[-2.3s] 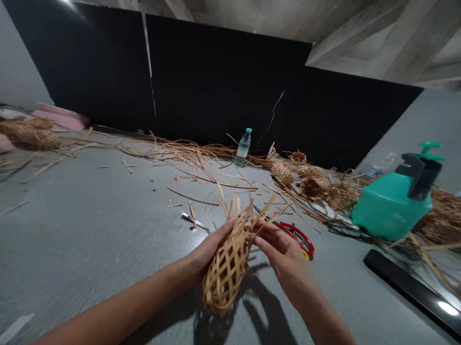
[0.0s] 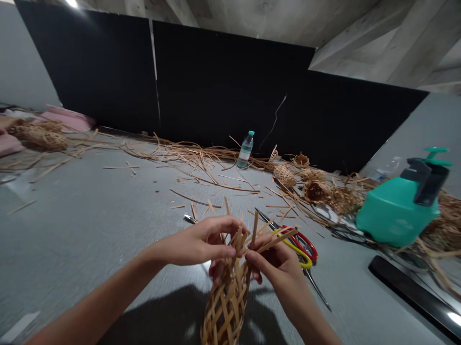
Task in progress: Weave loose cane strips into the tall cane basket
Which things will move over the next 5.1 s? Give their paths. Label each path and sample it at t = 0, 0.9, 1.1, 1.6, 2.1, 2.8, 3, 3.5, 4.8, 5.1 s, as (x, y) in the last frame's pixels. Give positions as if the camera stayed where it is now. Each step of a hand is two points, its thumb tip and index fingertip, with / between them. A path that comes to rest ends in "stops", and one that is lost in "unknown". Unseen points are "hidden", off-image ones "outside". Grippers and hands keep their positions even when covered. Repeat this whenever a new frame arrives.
tall woven cane basket: (229, 299) (235, 300) (237, 298) (239, 293) (238, 290) (242, 294) (243, 292) (247, 293) stops
left hand: (244, 254)/(252, 242) (246, 251)/(240, 247) (247, 246)/(247, 250) (246, 246)/(245, 251) (243, 245)/(241, 249) (239, 251)/(240, 253) (238, 249)/(241, 252) (237, 251)/(240, 256) (238, 244)/(247, 256) (245, 246)/(243, 258)
right hand: (246, 252)/(253, 253) (243, 251)/(241, 251) (248, 251)/(247, 246) (253, 255)/(252, 252) (258, 250)/(258, 247) (251, 249)/(251, 246) (253, 250)/(252, 247) (238, 253)/(252, 245) (240, 251)/(256, 234) (240, 252)/(258, 237)

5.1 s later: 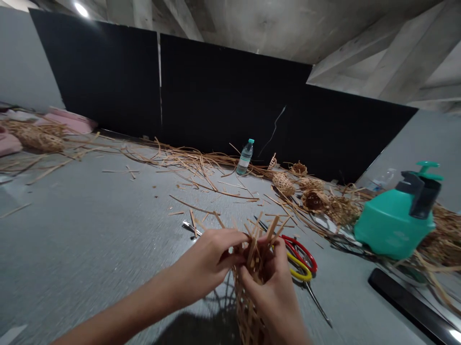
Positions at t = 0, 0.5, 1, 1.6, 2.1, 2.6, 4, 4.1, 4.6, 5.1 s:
tall woven cane basket: (250, 307) (251, 302) (259, 295) (251, 302) (254, 312) (248, 309) (248, 307) (249, 308) stops
left hand: (246, 256)/(245, 269) (244, 260)/(246, 270) (249, 263)/(255, 253) (249, 260)/(252, 224) (254, 279)/(253, 272) (248, 267)/(249, 257) (252, 260)/(244, 251) (250, 262)/(243, 251) (237, 266)/(241, 261) (236, 270)/(244, 264)
right hand: (241, 262)/(259, 247) (241, 262)/(255, 248) (254, 252)/(258, 246) (263, 247)/(264, 234) (251, 282)/(248, 255) (250, 264)/(251, 251) (250, 254)/(248, 249) (248, 254)/(247, 251) (240, 266)/(243, 262) (240, 277)/(245, 262)

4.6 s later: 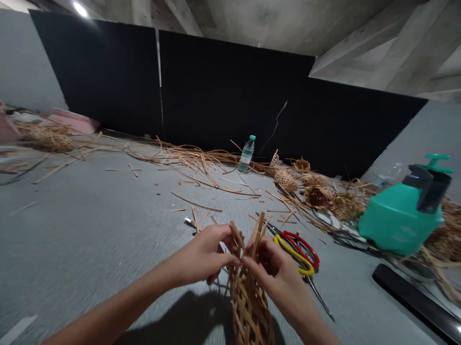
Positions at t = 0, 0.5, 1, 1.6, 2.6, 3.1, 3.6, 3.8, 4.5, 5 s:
tall woven cane basket: (249, 305) (249, 305) (249, 302) (251, 308) (245, 311) (243, 304) (245, 301) (243, 302) (236, 303) (245, 304)
left hand: (238, 261)/(241, 256) (236, 264)/(244, 258) (240, 262)/(246, 257) (246, 270)/(242, 257) (241, 273)/(243, 256) (239, 268)/(240, 264) (238, 262)/(241, 258) (244, 259)/(241, 257) (245, 256)/(240, 257) (250, 244)/(245, 250)
right hand: (240, 260)/(243, 257) (241, 271)/(246, 256) (248, 262)/(251, 262) (241, 270)/(248, 264) (248, 272)/(249, 274) (242, 263)/(247, 264) (241, 263)/(251, 261) (239, 264)/(250, 262) (242, 272)/(248, 275) (243, 259)/(243, 269)

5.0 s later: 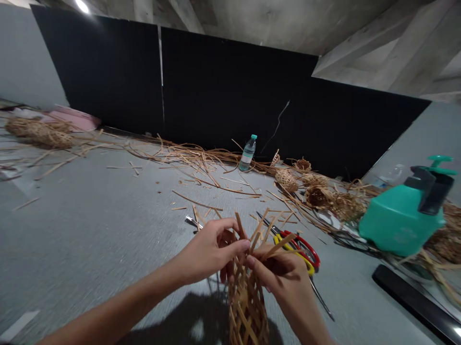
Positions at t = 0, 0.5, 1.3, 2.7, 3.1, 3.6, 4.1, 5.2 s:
tall woven cane basket: (247, 302) (250, 297) (249, 298) (248, 299) (250, 302) (253, 306) (248, 301) (238, 272)
left hand: (252, 242)/(247, 248) (251, 239)/(244, 247) (244, 257)/(244, 260) (244, 252)/(245, 251) (250, 260)/(247, 252) (254, 266)/(254, 240) (243, 238)/(249, 241) (258, 291)/(256, 252)
right hand: (245, 258)/(245, 267) (249, 251)/(254, 254) (249, 253)/(246, 247) (255, 252)/(255, 245) (247, 259)/(253, 256) (250, 266)/(273, 267) (243, 257)/(250, 260) (261, 245)/(267, 248)

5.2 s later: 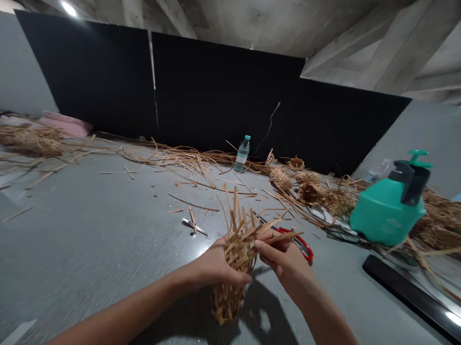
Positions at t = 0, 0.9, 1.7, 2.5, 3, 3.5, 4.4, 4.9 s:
tall woven cane basket: (233, 269) (236, 260) (237, 269) (240, 263) (246, 268) (253, 282) (237, 276) (235, 289)
left hand: (253, 286)/(251, 249) (243, 245)/(245, 235) (243, 238)/(247, 241) (247, 241)/(244, 235) (246, 244)/(236, 229) (241, 243)/(237, 210) (236, 232)/(236, 222) (243, 261)/(233, 208)
right hand: (254, 242)/(260, 244) (246, 250)/(254, 249) (246, 251)/(248, 259) (255, 244)/(260, 244) (251, 246)/(254, 242) (246, 254)/(252, 252) (256, 254)/(253, 252) (246, 265)/(249, 259)

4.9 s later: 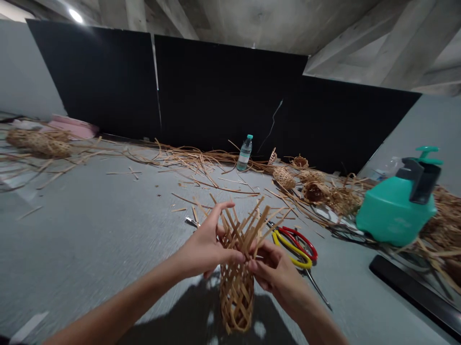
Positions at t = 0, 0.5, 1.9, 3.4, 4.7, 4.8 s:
tall woven cane basket: (237, 286) (240, 291) (244, 275) (242, 287) (243, 288) (247, 282)
left hand: (245, 258)/(234, 206) (247, 254)/(234, 208) (253, 246)/(232, 220) (252, 256)/(238, 238) (252, 251)/(250, 244) (250, 248)/(255, 244)
right hand: (247, 263)/(251, 257) (250, 254)/(253, 261) (246, 246)/(249, 248) (247, 250)/(243, 249) (245, 247)/(251, 249) (249, 241)/(250, 238)

